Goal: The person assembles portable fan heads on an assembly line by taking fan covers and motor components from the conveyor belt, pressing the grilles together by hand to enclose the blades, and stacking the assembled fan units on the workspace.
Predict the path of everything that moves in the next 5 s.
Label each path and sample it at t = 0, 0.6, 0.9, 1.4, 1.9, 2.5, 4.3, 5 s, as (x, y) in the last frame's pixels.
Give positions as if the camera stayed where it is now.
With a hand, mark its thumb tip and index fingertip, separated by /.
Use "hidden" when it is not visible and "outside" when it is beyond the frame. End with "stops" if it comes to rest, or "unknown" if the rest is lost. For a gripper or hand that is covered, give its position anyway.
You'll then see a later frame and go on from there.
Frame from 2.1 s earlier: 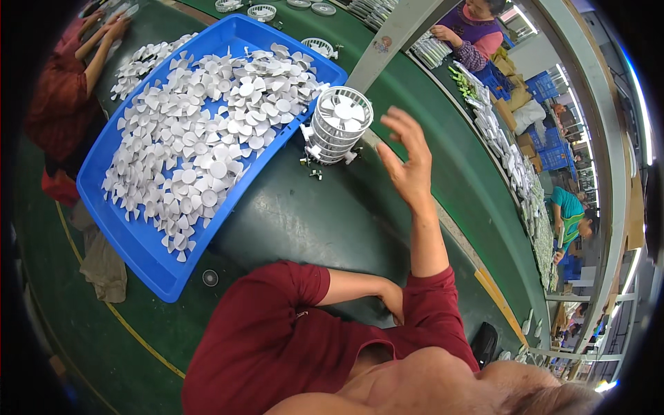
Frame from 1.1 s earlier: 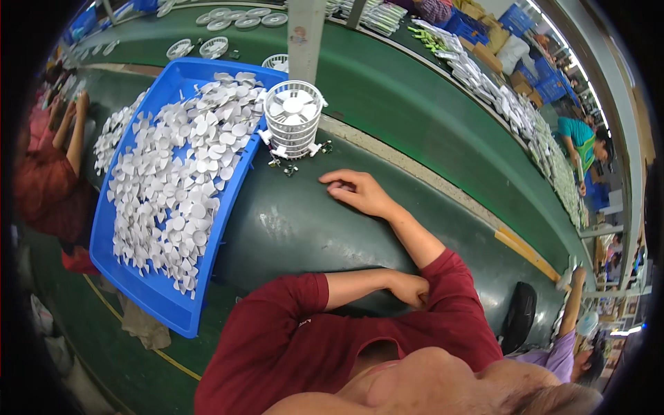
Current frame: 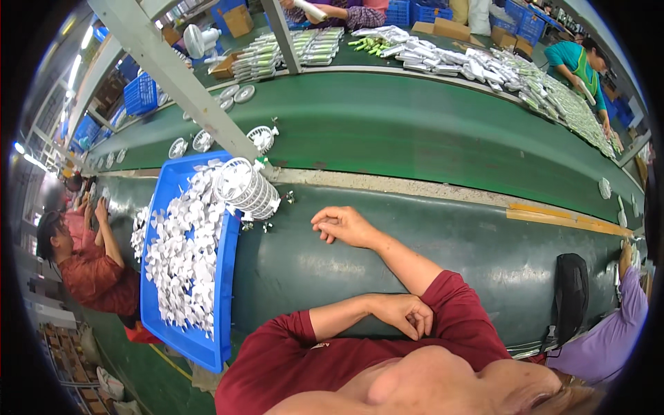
left hand: (414, 340)/(424, 335) (409, 328)/(418, 327) (403, 328)/(415, 330) (399, 325)/(410, 331) (399, 325)/(409, 331) (403, 321)/(410, 328) (415, 326)/(421, 331) unknown

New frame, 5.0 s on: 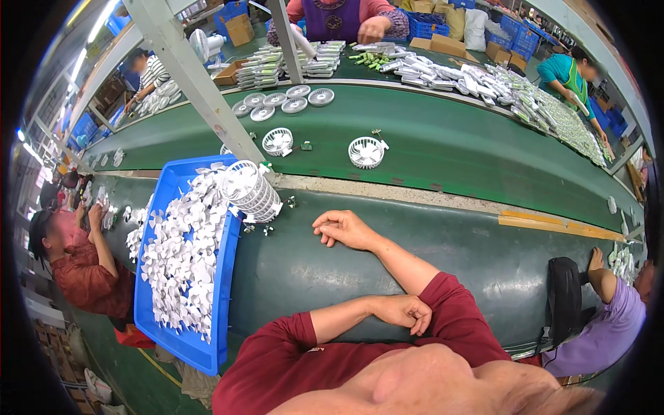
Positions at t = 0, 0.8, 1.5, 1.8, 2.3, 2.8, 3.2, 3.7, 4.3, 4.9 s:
white fan housing with blades: (365, 153) (365, 153) (365, 153) (405, 158) (367, 140) (337, 138) (321, 169) (338, 197) stops
white fan housing with blades: (278, 142) (278, 142) (278, 142) (278, 142) (278, 142) (341, 159) (337, 183) (333, 203) (322, 203) (323, 214)
round white fan grille: (294, 105) (294, 105) (294, 105) (294, 105) (294, 105) (294, 105) (294, 105) (294, 105) (294, 105) (375, 137)
round white fan grille: (321, 96) (321, 96) (321, 96) (321, 96) (321, 96) (321, 96) (321, 96) (321, 96) (382, 104) (386, 119)
right hand: (321, 229)/(315, 227) (321, 229)/(315, 228) (321, 230)/(315, 224) (325, 235)/(321, 219) (322, 229)/(314, 226) (320, 227)/(312, 226) (319, 228)/(312, 228) (365, 230)/(347, 238) (377, 113)/(376, 101) (408, 127)/(402, 120)

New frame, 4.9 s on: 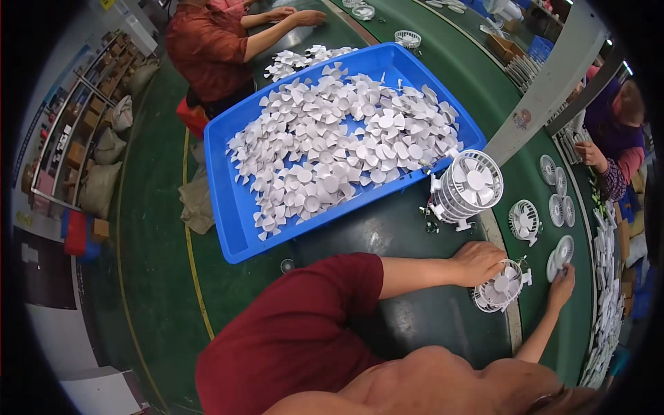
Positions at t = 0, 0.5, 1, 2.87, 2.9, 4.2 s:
white fan housing with blades: (500, 283) (497, 283) (500, 288) (458, 313) stops
white fan housing with blades: (494, 293) (493, 289) (495, 297) (452, 296) (452, 296) hidden
white fan housing with blades: (524, 220) (524, 220) (524, 220) (547, 302) (545, 302) (521, 309)
round white fan grille: (548, 169) (548, 169) (548, 169) (510, 332) (508, 335) (525, 329)
round white fan grille: (556, 210) (556, 210) (568, 239) (439, 351) stops
round white fan grille: (569, 211) (569, 211) (577, 228) (452, 366) stops
round white fan grille: hidden hidden hidden (491, 355) (484, 369) (484, 369)
round white fan grille: (554, 265) (513, 315) (474, 353) stops
round white fan grille: (564, 252) (539, 314) (499, 381) stops
left hand: (502, 266)/(497, 264) (495, 262)/(493, 260) (498, 268)/(495, 264) (533, 293)/(540, 293) (534, 293)/(544, 295) (530, 265)/(539, 281)
right hand: (562, 273)/(566, 265) (528, 321)/(527, 318) (559, 215)/(572, 202) (485, 332)/(509, 315) (483, 333)/(507, 316) (515, 314)/(544, 306)

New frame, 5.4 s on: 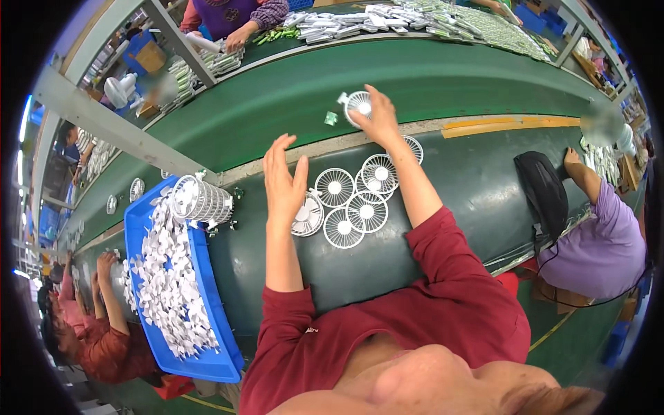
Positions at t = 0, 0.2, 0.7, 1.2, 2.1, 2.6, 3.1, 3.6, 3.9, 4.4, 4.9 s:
white fan housing with blades: (359, 108) (382, 88) (394, 78) (399, 76) (278, 166) (274, 176) (278, 166) (439, 98) stops
white fan housing with blades: (166, 173) (166, 173) (166, 173) (166, 173) (166, 173) (166, 173) (166, 173) (166, 173) (216, 147) (258, 123) (276, 163)
round white fan grille: (361, 107) (386, 87) (394, 75) (398, 74) (278, 160) (274, 172) (282, 162) (440, 95) stops
round white fan grille: (409, 151) (409, 151) (402, 153) (402, 155) (402, 155) (402, 155) (402, 155) (402, 155) (401, 157) (403, 156) (323, 134)
left hand: (305, 159)/(291, 139) (292, 198)/(285, 180) (284, 203)/(275, 197) (291, 192)/(286, 190) (266, 147)/(280, 130) (267, 153)/(269, 142) (281, 155)/(280, 146) (247, 126)/(242, 113) (233, 130)/(234, 124) (258, 129)/(252, 125) (283, 138)/(301, 129)
right hand: (346, 111)/(358, 89) (378, 119)/(385, 99) (395, 158)/(393, 131) (390, 86)/(403, 64) (312, 169)/(291, 126) (282, 176)/(280, 137) (299, 163)/(289, 136) (400, 128)/(406, 103) (400, 170)/(396, 142) (410, 173)/(400, 149) (337, 125)/(336, 104)

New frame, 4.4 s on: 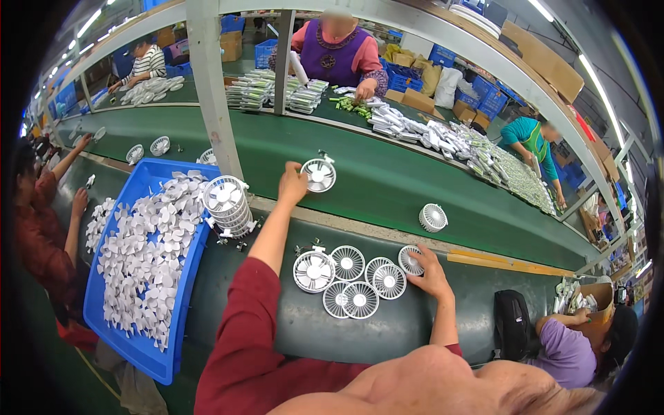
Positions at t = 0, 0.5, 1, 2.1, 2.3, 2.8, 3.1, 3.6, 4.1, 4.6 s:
white fan housing with blades: (319, 174) (352, 217) (340, 216) (333, 211) (337, 205) (418, 210) (445, 219) stops
round white fan grille: (347, 264) (347, 264) (347, 264) (347, 264) (347, 264) (347, 264) (347, 264) (354, 263) (370, 221) (384, 223)
round white fan grille: (412, 260) (375, 214) (344, 218) (338, 213) (344, 205) (419, 208) (447, 217) stops
left hand: (303, 177)/(298, 169) (333, 199)/(348, 200) (324, 197)/(345, 196) (335, 215)/(335, 198) (348, 214)/(341, 194) (337, 325)/(356, 343) (360, 347)/(357, 352) (365, 367)/(361, 374) (345, 252)/(352, 250) (305, 267)/(299, 259)
right hand: (408, 277)/(410, 254) (382, 213)/(388, 196) (336, 236)/(356, 194) (342, 223)/(341, 199) (348, 212)/(357, 194) (390, 219)/(398, 205) (355, 250)/(353, 230) (356, 260)/(360, 242) (374, 223)/(381, 218) (379, 224)/(388, 222)

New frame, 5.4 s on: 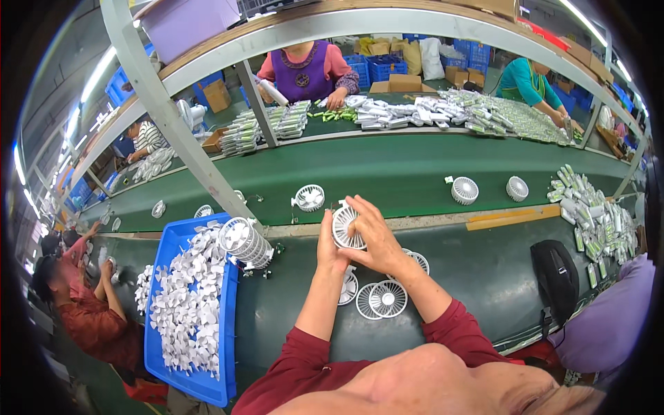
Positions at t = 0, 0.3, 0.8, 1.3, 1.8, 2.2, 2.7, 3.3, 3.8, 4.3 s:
white fan housing with blades: (345, 227) (340, 229) (340, 229) (346, 230) (338, 220) (406, 190) (400, 192) stops
white fan housing with blades: (309, 197) (309, 197) (309, 197) (309, 197) (309, 197) (309, 197) (340, 203) (310, 224) (253, 240) (235, 235)
round white fan grille: (351, 227) (344, 229) (344, 228) (347, 230) (342, 218) (406, 187) (399, 191) stops
round white fan grille: (415, 266) (415, 266) (415, 266) (415, 266) (415, 266) (415, 266) (413, 266) (390, 220) (368, 221) (363, 211)
left hand: (326, 212)/(345, 207) (325, 219)/(339, 212) (334, 223)/(340, 216) (366, 232)/(356, 219) (337, 227)/(329, 213) (357, 210)/(351, 203) (357, 189)/(357, 184) (347, 199)/(346, 195) (350, 206)/(365, 201) (360, 216)/(353, 205)
right hand: (344, 251)/(356, 233) (343, 245)/(350, 209) (348, 239)/(353, 206) (374, 210)/(348, 216) (350, 233)/(349, 208) (411, 210)/(424, 187) (407, 282)/(405, 250) (394, 209)/(389, 198) (362, 228)/(363, 202) (373, 216)/(363, 200)

